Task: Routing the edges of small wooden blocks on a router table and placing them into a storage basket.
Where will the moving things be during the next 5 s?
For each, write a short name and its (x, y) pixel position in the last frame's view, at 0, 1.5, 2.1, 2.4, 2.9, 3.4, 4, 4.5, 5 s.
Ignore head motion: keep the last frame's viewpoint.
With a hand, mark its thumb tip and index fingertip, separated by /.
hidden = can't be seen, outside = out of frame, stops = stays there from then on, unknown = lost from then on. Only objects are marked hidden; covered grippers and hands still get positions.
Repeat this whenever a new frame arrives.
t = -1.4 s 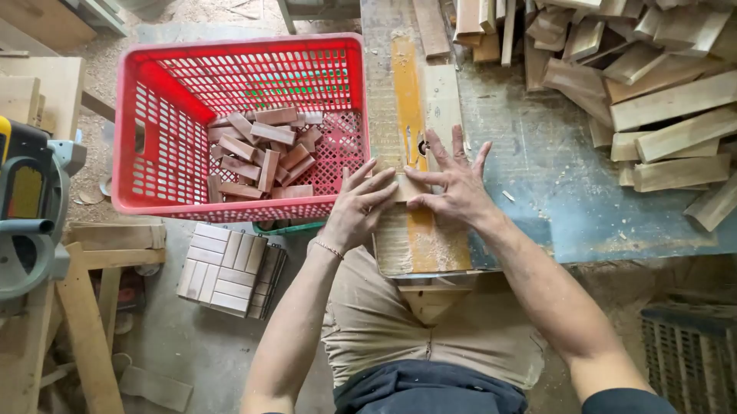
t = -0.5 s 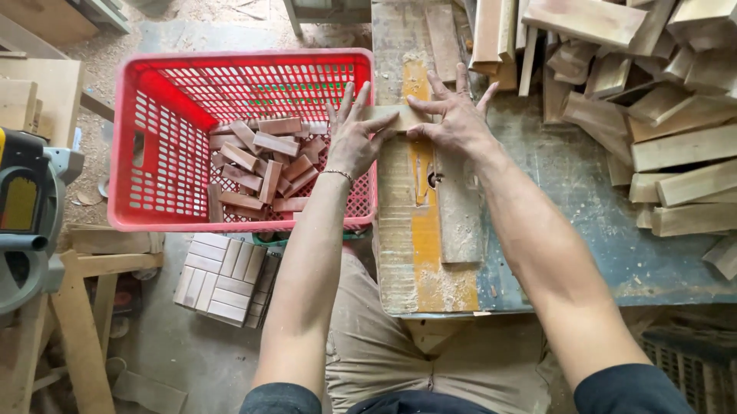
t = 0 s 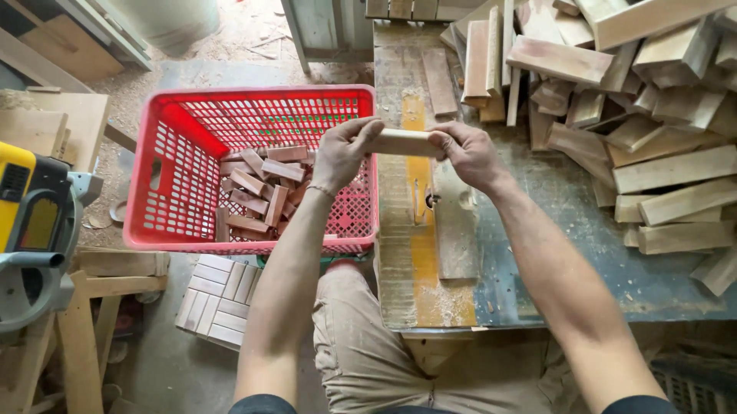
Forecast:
small pale wooden block: (403, 143) (254, 172) stops
small brown wooden block: (686, 237) (686, 237) (597, 244) (455, 243) (399, 251) (411, 237) (407, 182) (405, 133) (400, 239)
left hand: (383, 125)/(382, 118) (559, 245)/(551, 221) (582, 261)/(570, 221) (426, 255)/(418, 223) (375, 263)/(365, 233) (404, 250)/(406, 226) (399, 194)/(403, 173) (384, 145)/(399, 119) (392, 233)/(368, 213)
right hand: (430, 134)/(424, 132) (671, 261)/(699, 248) (609, 267)/(651, 242) (481, 263)/(494, 224) (419, 268)/(419, 233) (414, 256)/(417, 220) (413, 194)/(414, 168) (411, 145)/(412, 116) (412, 262)/(414, 222)

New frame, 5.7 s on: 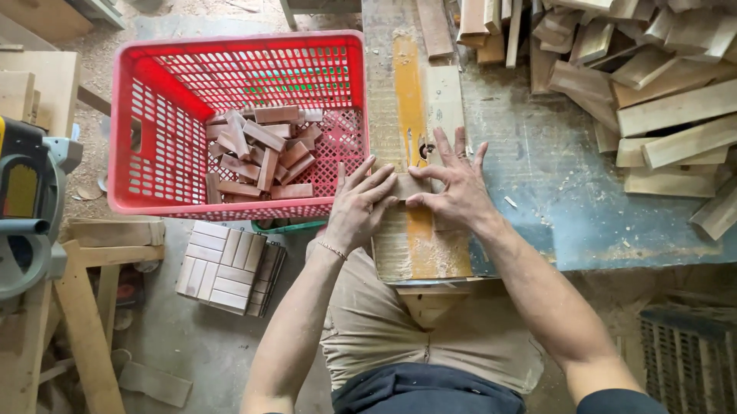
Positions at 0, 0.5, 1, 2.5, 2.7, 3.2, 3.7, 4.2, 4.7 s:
small brown wooden block: (403, 186) (404, 152) (397, 94) (353, 122) (254, 99) (228, 124) stops
small light tan wooden block: (670, 183) (670, 183) (670, 183) (670, 183) (670, 183) (670, 183) (636, 186) (424, 193) (395, 204)
left hand: (398, 198)/(398, 175) (397, 161)/(395, 137) (389, 97)/(388, 74) (297, 152)/(294, 136) (213, 145)/(217, 149) (509, 191)/(508, 170) (633, 217)/(608, 175) (408, 215)/(388, 187) (388, 218)/(365, 198)
right hand: (403, 202)/(412, 172) (404, 164)/(407, 131) (396, 93)/(400, 71) (428, 141)/(428, 114) (425, 159)/(424, 129) (645, 205)/(671, 190) (651, 211)/(691, 193) (451, 215)/(470, 176) (411, 220)/(419, 187)

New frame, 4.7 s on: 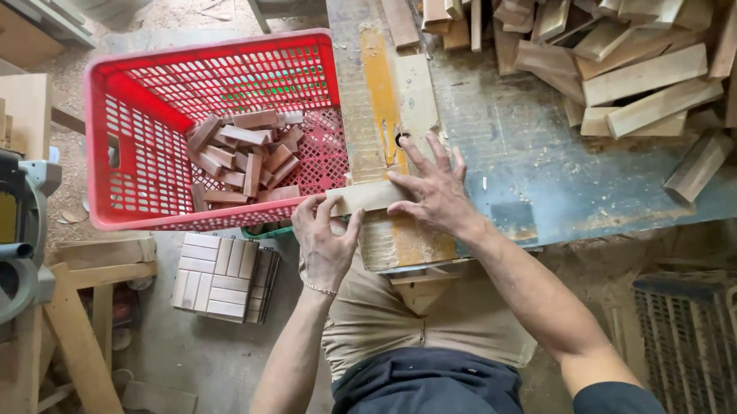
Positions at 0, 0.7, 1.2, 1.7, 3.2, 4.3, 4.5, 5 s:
small light tan wooden block: (368, 197) (376, 130) (367, 77) (369, 198) (368, 92) (267, 134) stops
small gray-brown wooden block: (698, 167) (698, 167) (698, 167) (698, 167) (698, 167) (698, 167) (698, 167) (594, 193)
left hand: (362, 211)/(338, 193) (368, 139)/(363, 115) (356, 93)/(355, 66) (367, 195)/(333, 182) (360, 104)/(353, 77) (391, 143)/(374, 123) (566, 166)/(558, 143) (583, 183)/(563, 151)
right hand: (385, 210)/(391, 178) (378, 136)/(376, 112) (378, 88)/(387, 41) (385, 220)/(386, 183) (372, 95)/(368, 73) (627, 169)/(654, 153) (645, 169)/(707, 169) (592, 216)/(611, 200)

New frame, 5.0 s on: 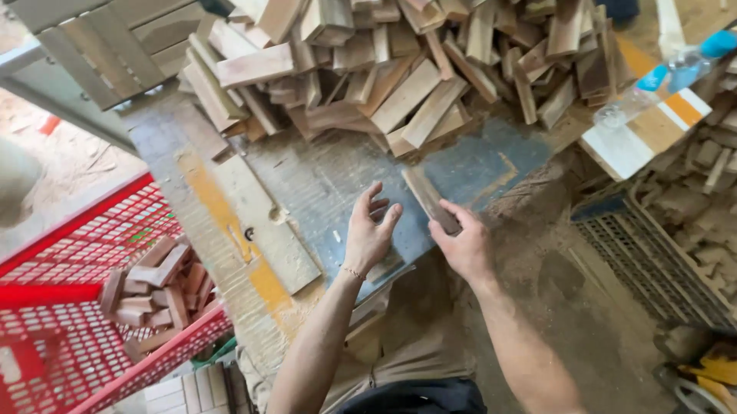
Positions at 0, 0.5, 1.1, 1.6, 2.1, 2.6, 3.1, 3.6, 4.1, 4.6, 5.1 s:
small gray-brown wooden block: (431, 200) (250, 299) (256, 274) (244, 232) (223, 183) (246, 264) (278, 300) (264, 232) (235, 182) (255, 231) (160, 251)
left hand: (400, 207)/(379, 184) (244, 315)/(205, 297) (242, 293)/(218, 274) (228, 252)/(204, 235) (202, 199)/(181, 183) (207, 276)/(185, 277) (247, 320)/(207, 308) (235, 258)/(220, 240) (196, 204)/(188, 185) (174, 258)/(197, 260) (128, 309)/(127, 304)
right hand: (432, 224)/(441, 202) (264, 312)/(248, 289) (244, 294)/(239, 262) (231, 249)/(223, 227) (206, 200)/(192, 179) (238, 301)/(223, 255) (261, 327)/(256, 298) (227, 257)/(223, 237) (198, 200)/(191, 184) (215, 236)/(194, 212) (244, 235)/(238, 221)

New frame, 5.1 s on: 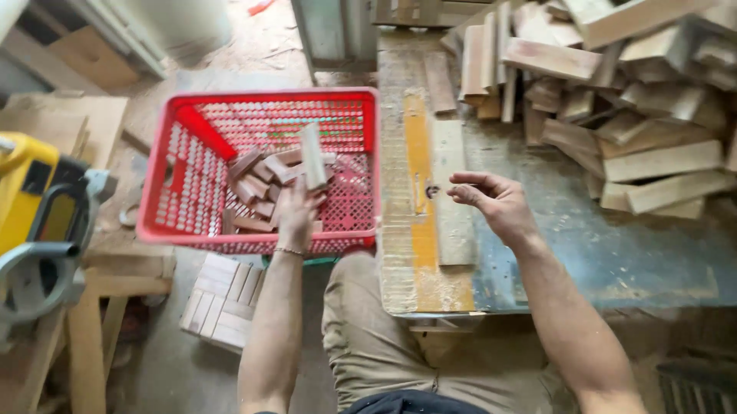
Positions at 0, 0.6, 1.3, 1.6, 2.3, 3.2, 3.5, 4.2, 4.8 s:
small gray-brown wooden block: (312, 155) (296, 153) stops
small cream wooden block: (679, 191) (679, 191) (598, 208) (562, 208) (395, 247) (410, 193) (408, 154) (405, 183) (407, 250)
left hand: (305, 186)/(307, 182) (552, 228)/(547, 205) (595, 228)/(563, 214) (540, 215)/(525, 210) (365, 245)/(359, 241) (399, 199)/(405, 181) (398, 161)/(403, 142) (410, 186)/(390, 165) (408, 260)/(402, 230)
right hand: (458, 190)/(455, 176) (696, 194)/outside (586, 226)/(629, 205) (552, 233)/(568, 211) (410, 261)/(416, 232) (415, 197)/(413, 173) (410, 157)/(412, 137) (398, 226)/(424, 173) (417, 261)/(420, 234)

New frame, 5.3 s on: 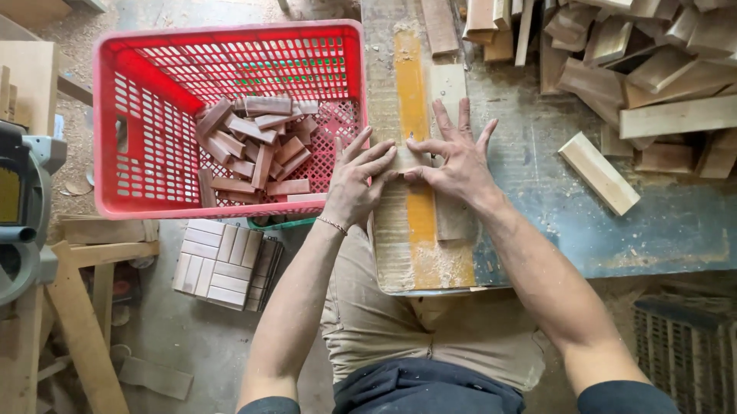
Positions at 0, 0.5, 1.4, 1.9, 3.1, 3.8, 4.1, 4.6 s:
small cream wooden block: (403, 160) (399, 103) (289, 95) (328, 146) (328, 146) (328, 146) (328, 146) hidden
small pinkish wooden block: outside outside outside outside (402, 221) (403, 161) (401, 118) (404, 74)
left hand: (398, 173)/(398, 149) (394, 115)/(391, 93) (282, 85)/(239, 87) (525, 30)/outside (403, 250)/(398, 197) (393, 175)/(392, 153) (390, 131)/(393, 108) (390, 82)/(394, 63)
right hand: (403, 176)/(410, 147) (401, 112)/(404, 83) (457, 57)/(466, 25) (590, 32)/outside (416, 235)/(414, 198) (407, 175)/(411, 145) (408, 128)/(407, 103) (414, 88)/(425, 42)

